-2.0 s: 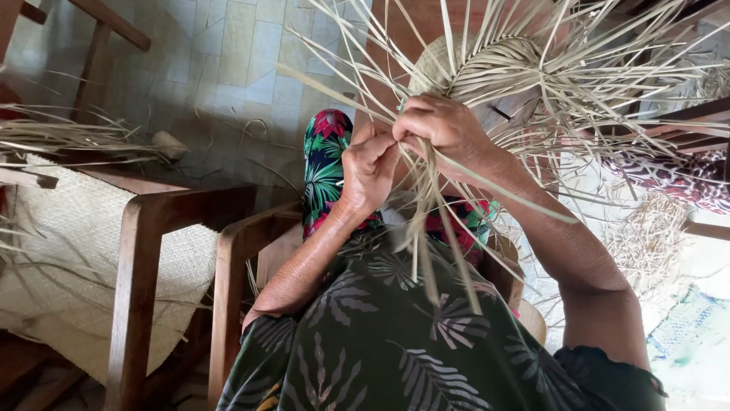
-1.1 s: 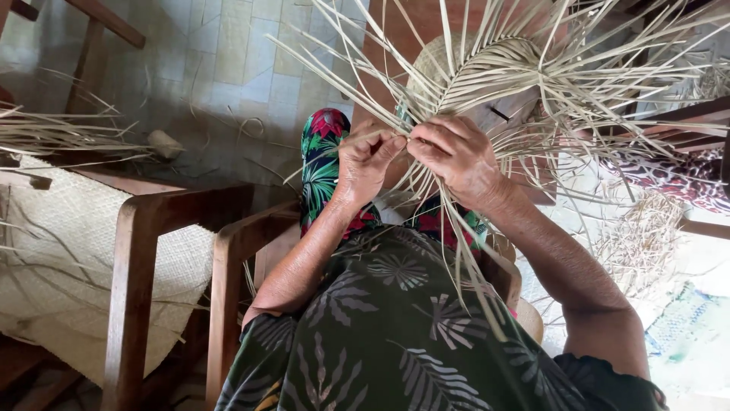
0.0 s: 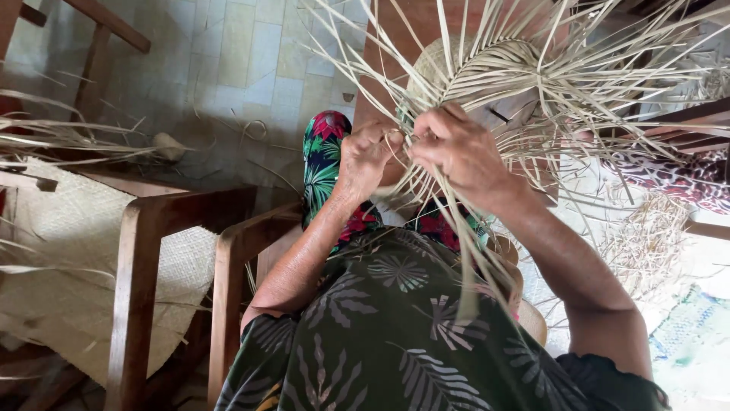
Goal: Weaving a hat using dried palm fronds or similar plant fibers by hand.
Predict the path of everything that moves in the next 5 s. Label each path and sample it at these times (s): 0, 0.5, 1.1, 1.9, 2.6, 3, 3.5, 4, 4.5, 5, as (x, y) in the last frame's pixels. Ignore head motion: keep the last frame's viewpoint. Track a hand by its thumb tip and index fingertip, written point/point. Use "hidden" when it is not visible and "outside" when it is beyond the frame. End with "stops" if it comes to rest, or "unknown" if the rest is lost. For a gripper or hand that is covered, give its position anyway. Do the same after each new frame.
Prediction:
partly woven palm-frond hat: (470, 82) (470, 84) (473, 82) (474, 83) (468, 85) (445, 104) (444, 119) (470, 86) (471, 82) (473, 78)
left hand: (407, 134)/(404, 140) (412, 135)/(400, 143) (398, 145)/(361, 163) (402, 131)/(389, 155) (421, 137)/(414, 140) (391, 124)/(397, 99) (406, 128)/(386, 146) (416, 135)/(418, 134) (412, 129)/(414, 126) (421, 125)/(422, 126)
right hand: (408, 157)/(412, 152) (412, 145)/(412, 147) (387, 115)/(389, 121) (415, 152)/(421, 155) (418, 135)/(418, 137) (394, 124)/(399, 115) (411, 144)/(421, 145) (413, 135)/(427, 134) (427, 148)/(427, 144) (411, 114)/(415, 120)

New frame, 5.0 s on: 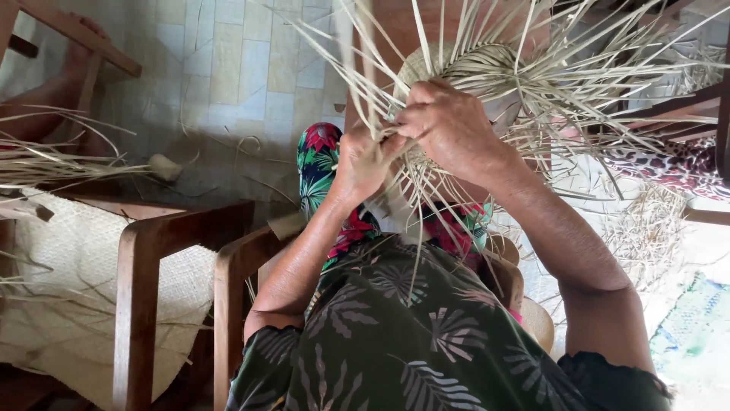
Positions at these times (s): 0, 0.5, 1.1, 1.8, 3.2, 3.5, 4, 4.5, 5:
left hand: (410, 132)/(412, 133) (416, 134)/(413, 128) (413, 132)/(413, 133) (403, 129)/(407, 142) (408, 126)/(413, 129) (408, 126)/(407, 131) (426, 123)/(417, 117) (422, 135)/(411, 115) (423, 123)/(417, 126)
right hand: (400, 122)/(405, 128) (418, 137)/(425, 143) (388, 116)/(395, 105) (402, 145)/(423, 146) (401, 122)/(406, 113) (408, 131)/(419, 135) (448, 124)/(438, 124) (430, 141)/(439, 151) (448, 83)/(420, 86)

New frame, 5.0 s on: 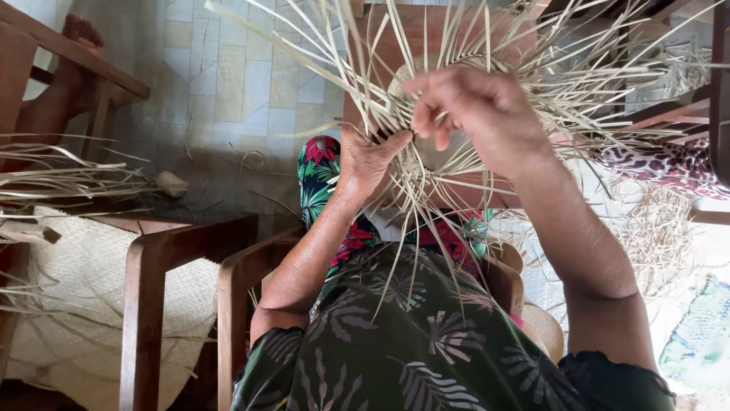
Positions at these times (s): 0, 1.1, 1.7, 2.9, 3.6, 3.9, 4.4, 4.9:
left hand: (414, 130)/(409, 133) (403, 126)/(401, 130) (374, 158)/(369, 152) (373, 154)/(366, 169) (367, 152)/(364, 167) (385, 154)/(383, 153) (381, 155)/(374, 159) (383, 144)/(378, 159)
right hand: (432, 91)/(407, 95) (357, 200)/(351, 200) (428, 157)/(432, 155) (369, 145)/(373, 146) (358, 140)/(374, 148) (379, 158)/(383, 165) (367, 144)/(368, 144) (391, 154)/(388, 156)

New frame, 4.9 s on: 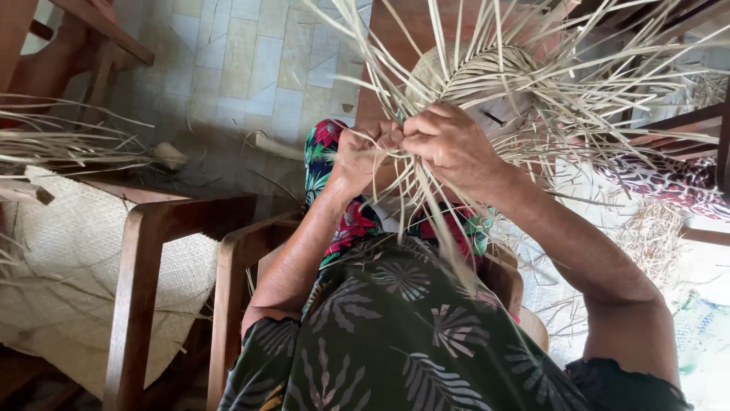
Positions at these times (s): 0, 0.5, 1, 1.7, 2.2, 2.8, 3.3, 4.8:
left hand: (403, 133)/(397, 148) (410, 137)/(392, 155) (407, 137)/(400, 139) (411, 130)/(395, 147) (420, 134)/(413, 140) (412, 125)/(408, 133) (411, 130)/(406, 140) (418, 128)/(413, 126)
right hand: (411, 144)/(406, 146) (392, 122)/(413, 124) (403, 135)/(407, 136) (406, 121)/(417, 119) (406, 131)/(410, 125) (410, 140)/(415, 140) (427, 122)/(423, 122) (427, 129)/(422, 130)

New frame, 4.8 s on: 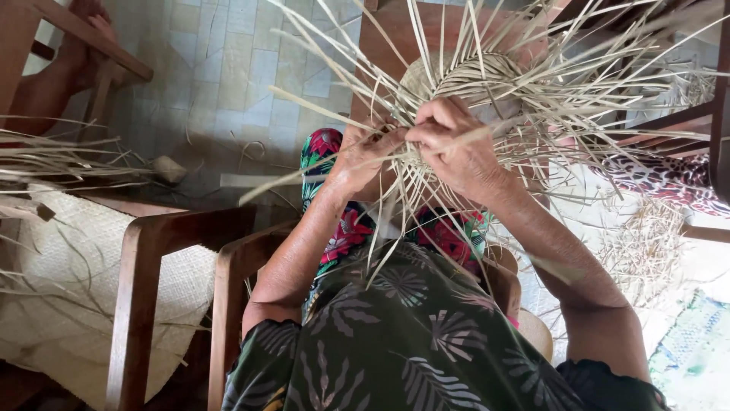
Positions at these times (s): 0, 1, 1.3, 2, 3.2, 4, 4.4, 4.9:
left hand: (410, 136)/(405, 134) (412, 134)/(413, 130) (409, 134)/(405, 135) (404, 138)/(403, 138) (416, 134)/(409, 132) (418, 129)/(412, 131) (419, 124)/(415, 116) (422, 124)/(425, 109)
right hand: (420, 136)/(414, 138) (403, 118)/(406, 115) (401, 128)/(407, 114) (408, 133)/(413, 134) (418, 130)/(429, 142) (413, 129)/(414, 125) (421, 135)/(416, 132) (400, 100)/(419, 103)

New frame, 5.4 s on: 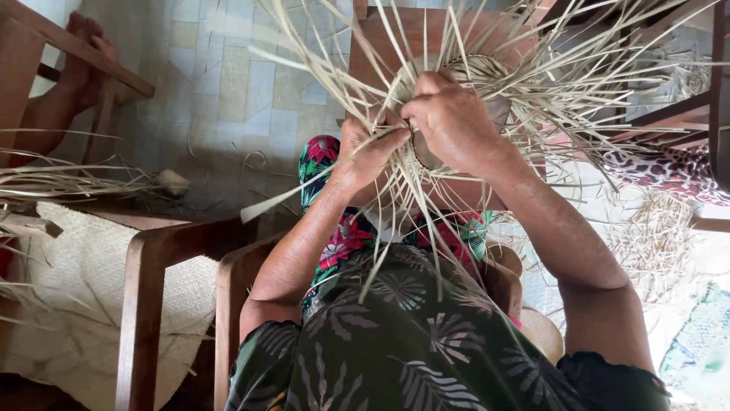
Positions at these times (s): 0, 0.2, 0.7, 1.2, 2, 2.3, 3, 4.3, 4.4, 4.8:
left hand: (410, 130)/(401, 138) (406, 125)/(403, 131) (409, 127)/(402, 127) (419, 135)/(408, 132) (416, 126)/(415, 124) (416, 132)/(406, 126) (405, 128)/(398, 124) (381, 164)/(378, 158) (380, 161)/(376, 154) (383, 159)/(380, 155)
right hand: (409, 122)/(409, 122) (399, 122)/(408, 119) (425, 180)/(427, 184) (439, 120)/(437, 119) (441, 97)/(412, 84) (416, 132)/(406, 122) (365, 181)/(365, 186) (390, 180)/(409, 159) (410, 149)/(420, 131) (381, 158)/(375, 145)

